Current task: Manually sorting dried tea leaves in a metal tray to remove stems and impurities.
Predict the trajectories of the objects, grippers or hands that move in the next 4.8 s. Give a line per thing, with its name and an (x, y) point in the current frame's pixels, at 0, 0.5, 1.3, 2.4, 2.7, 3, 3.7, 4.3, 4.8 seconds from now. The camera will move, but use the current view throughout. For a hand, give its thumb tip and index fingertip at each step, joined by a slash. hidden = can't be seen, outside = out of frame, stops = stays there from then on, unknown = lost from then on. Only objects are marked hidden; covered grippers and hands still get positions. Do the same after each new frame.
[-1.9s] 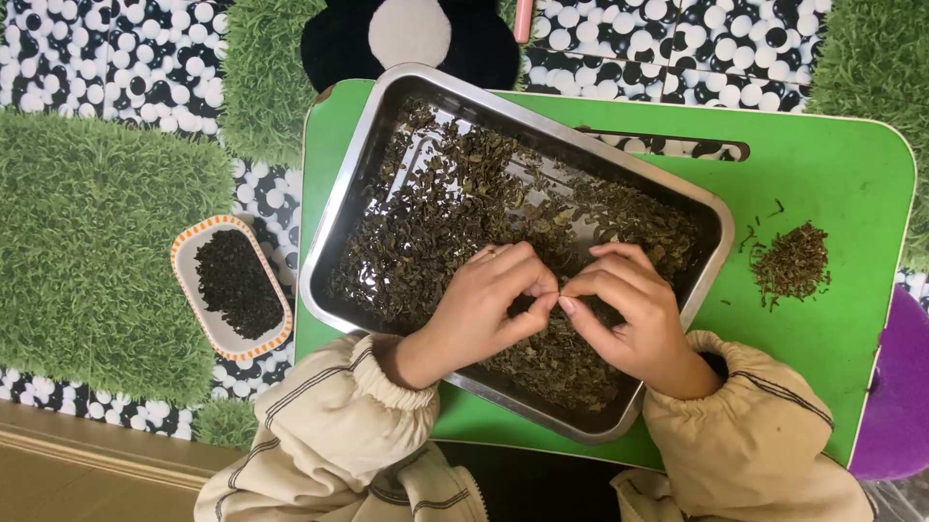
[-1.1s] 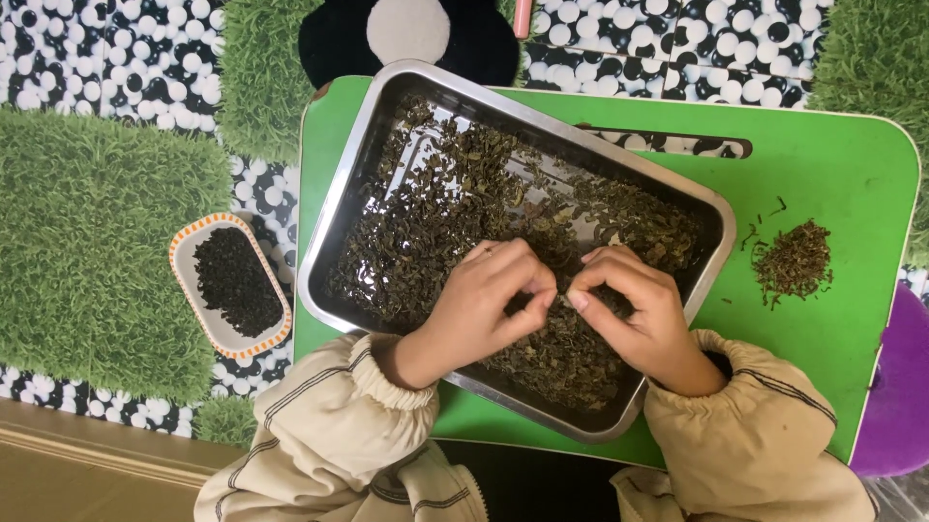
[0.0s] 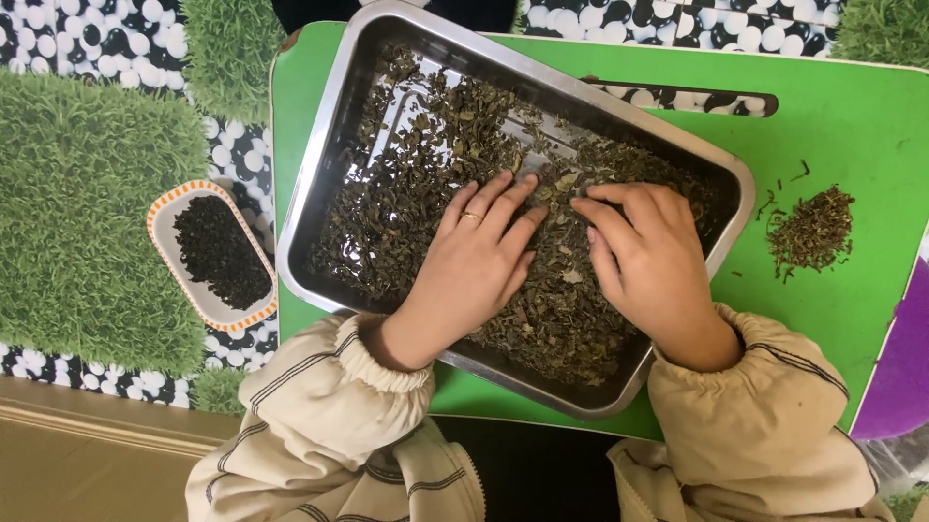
loose dried tea leaves: (496, 225) (492, 215) (479, 209) (484, 202) stops
left hand: (528, 254)/(540, 213) (548, 282)/(551, 267) (547, 281)/(550, 265) (547, 278)/(551, 262) (543, 264)/(558, 240) (528, 248)/(568, 218) (516, 247)/(563, 203) (541, 292)/(550, 182) (546, 290)/(569, 199)
right hand: (593, 226)/(577, 206) (596, 233)/(575, 223) (587, 159)/(583, 156) (578, 158)/(584, 165) (595, 204)/(601, 205) (562, 227)/(566, 226) (554, 234)/(547, 226) (549, 227)/(555, 223) (553, 233)/(558, 236)

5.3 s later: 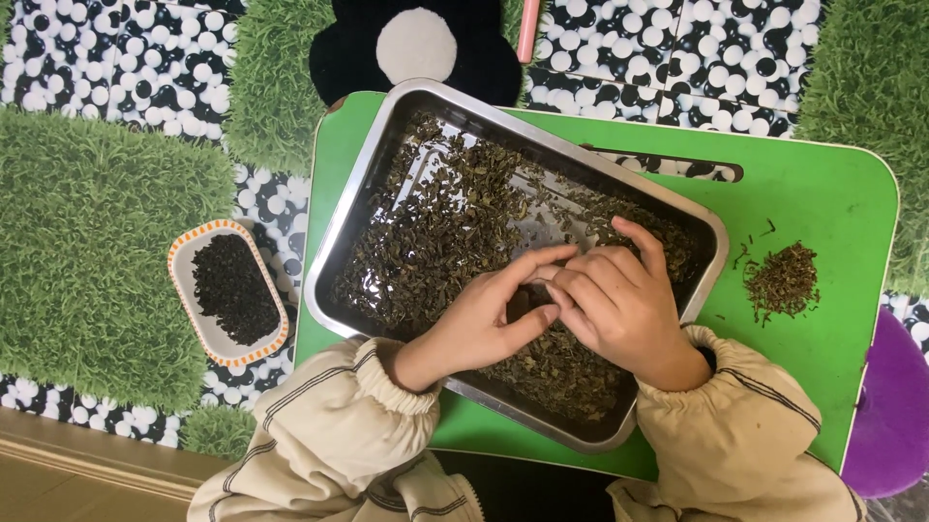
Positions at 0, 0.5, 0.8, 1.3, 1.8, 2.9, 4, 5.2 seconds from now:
left hand: (552, 313)/(572, 247) (550, 302)/(573, 250) (549, 301)/(570, 255) (548, 297)/(568, 257) (538, 293)/(566, 261) (546, 285)/(564, 271) (550, 292)/(570, 286) (552, 296)/(569, 292)
right hand: (554, 280)/(559, 281) (553, 278)/(556, 276) (554, 280)/(555, 280) (555, 281)/(554, 280) (551, 287)/(548, 283) (881, 280)/(899, 292) (739, 257)/(738, 259) (633, 274)/(622, 272)

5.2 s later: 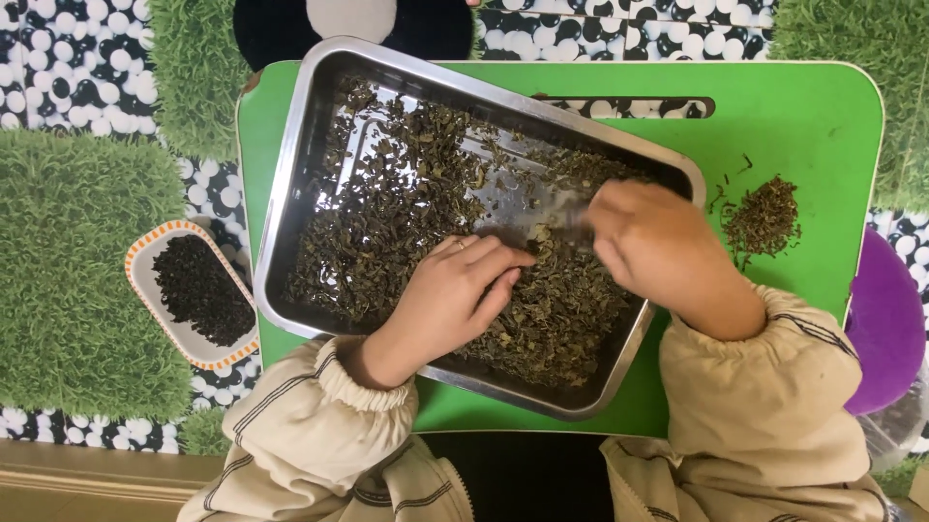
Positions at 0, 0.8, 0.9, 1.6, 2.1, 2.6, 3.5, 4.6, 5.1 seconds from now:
loose dried tea leaves: (467, 226) (461, 230) (457, 228) (461, 241) (458, 247) (455, 242) (460, 240) (468, 242) (459, 247)
left hand: (515, 273)/(533, 266) (516, 276)/(529, 270) (510, 272)/(524, 261) (537, 322)/(534, 279) (539, 337)/(542, 314) (511, 291)/(516, 275) (496, 307)/(507, 290) (480, 264)/(468, 248) (475, 263)/(459, 257)
right hand: (602, 235)/(592, 233) (569, 219)/(555, 210) (568, 222)/(552, 212) (561, 227)/(553, 218) (560, 224)/(549, 221) (561, 227)/(553, 222) (553, 240)/(547, 225) (521, 248)/(512, 228) (488, 229)/(509, 238)

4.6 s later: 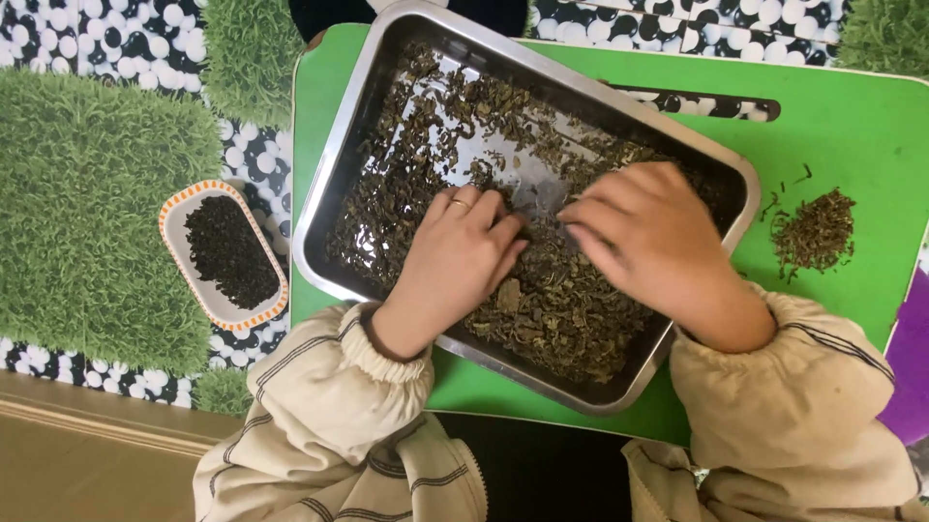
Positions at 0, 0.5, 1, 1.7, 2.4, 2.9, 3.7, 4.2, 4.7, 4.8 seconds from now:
left hand: (523, 248)/(513, 231) (518, 247)/(503, 239) (515, 241)/(505, 232) (551, 262)/(548, 253) (550, 246)/(551, 243) (552, 252)/(563, 243) (550, 251)/(551, 249) (550, 247)/(556, 240) (549, 256)/(547, 255) (549, 253)/(544, 257)
right hand: (569, 235)/(562, 214) (536, 214)/(556, 225) (539, 223)/(551, 213) (563, 249)/(565, 256) (558, 245)/(559, 236) (578, 233)/(574, 237) (565, 248)/(567, 249) stops

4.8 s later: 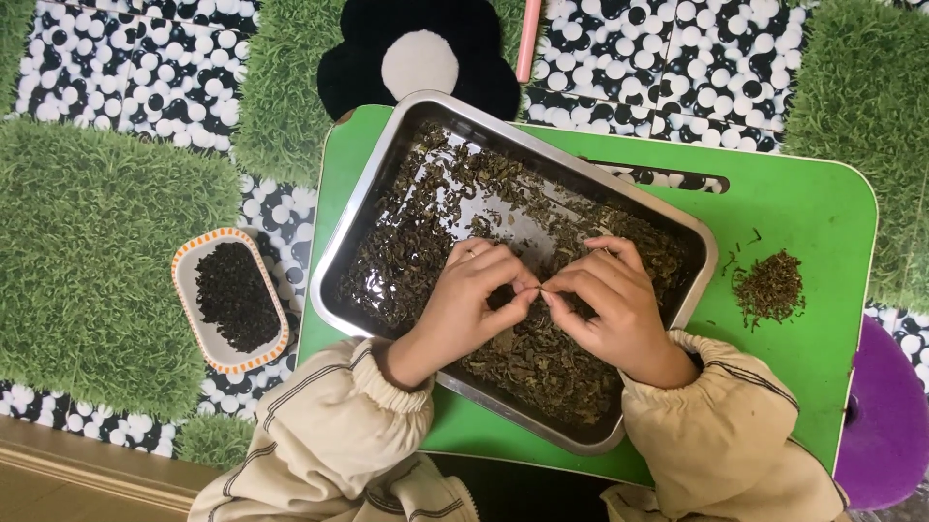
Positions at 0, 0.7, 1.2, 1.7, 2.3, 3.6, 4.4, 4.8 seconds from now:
left hand: (534, 292)/(529, 295) (530, 293)/(525, 294) (526, 292)/(525, 298) (522, 286)/(519, 286) (521, 266)/(511, 272) (522, 266)/(521, 270) (527, 275)/(526, 277) (526, 273)/(527, 275)
right hand: (547, 288)/(548, 291) (545, 289)/(547, 292) (542, 291)/(545, 294) (542, 293)/(545, 294) (671, 273)/(675, 281) (791, 273)/(809, 292) (572, 258)/(569, 258) (563, 266)/(559, 269)

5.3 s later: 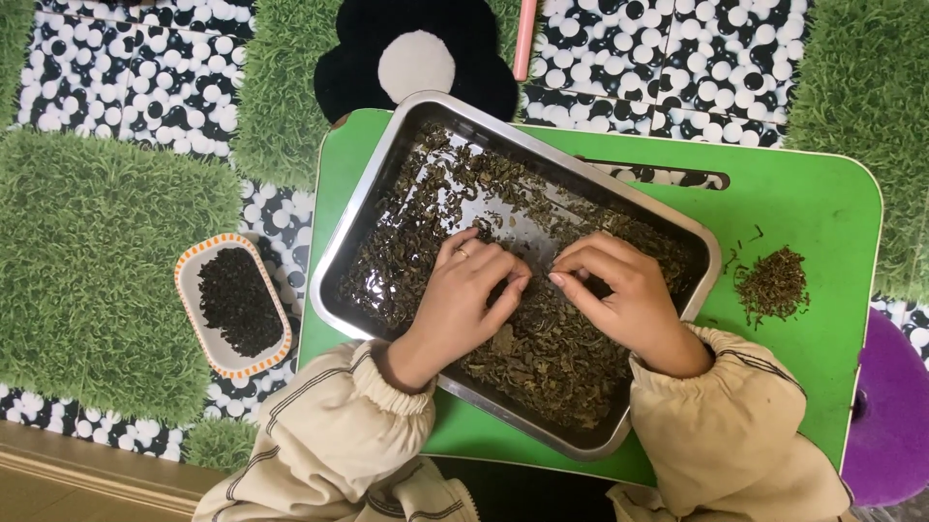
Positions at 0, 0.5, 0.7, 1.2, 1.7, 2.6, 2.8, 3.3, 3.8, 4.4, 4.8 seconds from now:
right hand: (558, 269)/(555, 275) (555, 271)/(555, 277) (555, 271)/(554, 277) (552, 274)/(554, 280) (553, 275)/(554, 281) (552, 275)/(553, 281) (551, 277)/(555, 282) (552, 278)/(554, 282) (551, 278)/(555, 283) (549, 329)/(545, 329) (551, 326)/(524, 305)

